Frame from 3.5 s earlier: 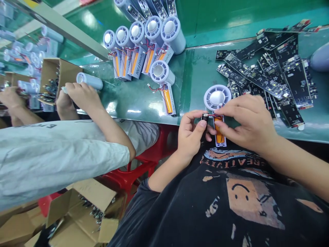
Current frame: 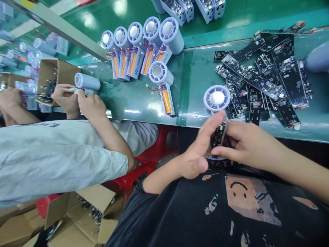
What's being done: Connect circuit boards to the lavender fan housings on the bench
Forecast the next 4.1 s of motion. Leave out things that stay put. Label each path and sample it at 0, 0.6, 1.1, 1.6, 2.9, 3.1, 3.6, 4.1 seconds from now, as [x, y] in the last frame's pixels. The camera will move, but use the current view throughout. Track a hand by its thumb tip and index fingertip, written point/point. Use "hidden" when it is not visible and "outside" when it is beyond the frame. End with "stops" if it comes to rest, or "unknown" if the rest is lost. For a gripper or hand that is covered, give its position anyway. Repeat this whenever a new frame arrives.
lavender fan housing: [217, 110] [217, 108] [215, 111] [216, 110] [213, 115] [216, 110] [214, 110] [213, 111]
black circuit board: [219, 137] [232, 140] [229, 135] stops
right hand: [213, 143]/[228, 143] [222, 140]/[220, 147] [226, 132]/[219, 137] [225, 128]/[220, 135] [223, 121]/[224, 127] [225, 120]/[224, 127] [221, 124]/[223, 127] [218, 123]/[221, 127]

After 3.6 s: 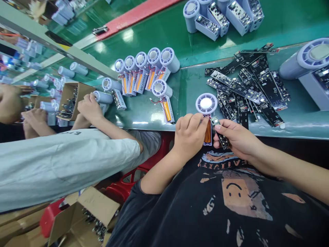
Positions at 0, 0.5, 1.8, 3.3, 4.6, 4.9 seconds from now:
lavender fan housing: [207, 115] [207, 116] [207, 115] [209, 122] [211, 125] [211, 126]
black circuit board: [221, 134] [221, 134] [219, 133] [224, 126] [218, 125] [217, 126]
left hand: [205, 124]/[209, 118] [202, 122]/[205, 119] [204, 124]/[205, 119] [208, 125]/[209, 111] [214, 127]/[214, 121] [210, 128]/[214, 122]
right hand: [211, 126]/[216, 130] [210, 126]/[215, 129] [210, 126]/[215, 130] [219, 125]/[214, 123] [221, 126]/[220, 128] [222, 127]/[222, 131]

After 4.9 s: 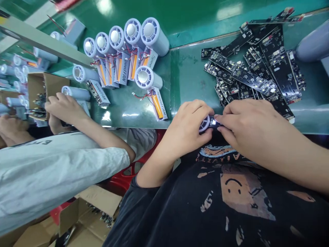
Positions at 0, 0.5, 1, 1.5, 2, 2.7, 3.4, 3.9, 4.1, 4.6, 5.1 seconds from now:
lavender fan housing: [210, 123] [215, 125] [216, 124] [216, 123] [218, 123] [219, 123] [217, 126] [215, 125] [204, 127] outside [304, 67]
black circuit board: [217, 123] [231, 125] [228, 124] [228, 124] [229, 127] [229, 127] [230, 125] [225, 124] [219, 127] outside [309, 88]
left hand: [208, 126]/[213, 119] [212, 124]/[213, 120] [212, 124]/[213, 119] [214, 124]/[213, 119] [211, 129]/[215, 124] [210, 129]/[217, 124] [215, 128]/[216, 124] [216, 128]/[222, 105] [205, 135]/[199, 116] [243, 129]/[262, 117] [264, 115]/[279, 94]
right hand: [222, 125]/[222, 129] [228, 125]/[225, 113] [245, 128]/[242, 126] [246, 129]/[242, 123] [247, 133]/[242, 129] [247, 130]/[242, 128] [243, 129]/[239, 120] [231, 127]/[228, 118] [233, 126]/[228, 120] outside [310, 95]/[319, 90]

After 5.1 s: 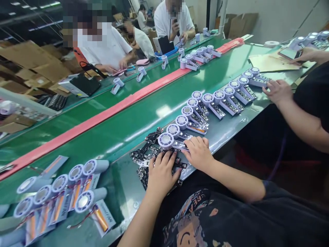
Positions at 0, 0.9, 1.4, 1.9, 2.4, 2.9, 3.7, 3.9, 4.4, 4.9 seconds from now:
lavender fan housing: [171, 142] [139, 163] [104, 155] [47, 111] [83, 100] [83, 102] [84, 103] [84, 103] [84, 103] [89, 103]
black circuit board: [180, 146] [151, 176] [123, 165] [81, 129] [98, 116] [99, 118] [99, 119] [99, 119] [98, 119] [102, 119]
lavender fan with circuit board: [178, 132] [180, 131] [176, 129] [124, 85] [126, 89] [123, 91] [116, 88] stops
left hand: [178, 166]/[176, 152] [147, 167]/[151, 157] [112, 164]/[119, 149] [65, 126]/[77, 109] [93, 115]/[98, 100] [93, 115]/[103, 101] [89, 119]/[108, 101] [90, 119]/[107, 102] [90, 117]/[105, 102] [98, 119]/[107, 102]
right hand: [182, 149]/[185, 144] [187, 138]/[188, 128] [179, 136]/[175, 133] [120, 101]/[126, 86] [127, 103]/[126, 89] [125, 107]/[126, 92] [119, 104]/[121, 89] [116, 108]/[118, 89] [115, 107]/[120, 91] [115, 109]/[121, 90]

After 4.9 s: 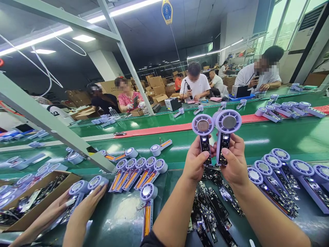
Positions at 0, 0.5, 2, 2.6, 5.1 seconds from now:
lavender fan housing: [204, 135] [203, 135] outside outside [138, 195]
black circuit board: [206, 149] [205, 148] outside outside hidden
lavender fan with circuit board: [227, 132] [224, 132] outside outside [309, 176]
left hand: [212, 152]/[209, 136] [213, 150]/[209, 136] outside outside [140, 201]/[156, 186]
right hand: [221, 148]/[228, 135] [220, 148]/[225, 134] outside outside [273, 184]/[242, 172]

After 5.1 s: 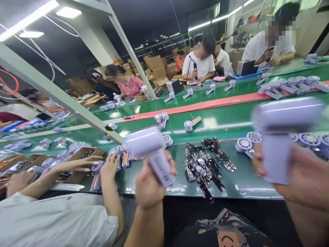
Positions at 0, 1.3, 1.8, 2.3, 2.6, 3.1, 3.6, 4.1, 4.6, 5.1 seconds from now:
lavender fan housing: [152, 152] [196, 112] [205, 99] [201, 103] stops
black circuit board: hidden [200, 121] [207, 103] [203, 106] stops
lavender fan with circuit board: [282, 134] [210, 112] [213, 97] [208, 101] stops
lavender fan with orange battery showing: [247, 148] [247, 148] [247, 148] [247, 148] [247, 148] [247, 148] [249, 153] [231, 153] [218, 145] [222, 144]
lavender fan with circuit board: [256, 139] [256, 139] [256, 139] [256, 139] [256, 139] [256, 139] [261, 148] [247, 147] [251, 144] [256, 145]
left hand: [154, 154]/[164, 148] [198, 116]/[196, 111] [200, 140]/[193, 128] [196, 140]/[196, 132] [197, 140]/[201, 137] [238, 171]/[242, 165] [260, 164]/[253, 160] [238, 154]/[235, 155] [222, 148]/[223, 145] [223, 150]/[224, 145]
right hand: [249, 137]/[230, 134] [197, 124]/[207, 108] [202, 101]/[205, 102] [206, 99]/[211, 97] [252, 141]/[259, 142] [248, 159]/[262, 150] [250, 164]/[261, 151] [241, 158]/[243, 147] [249, 155]/[256, 142] [237, 169]/[221, 160]

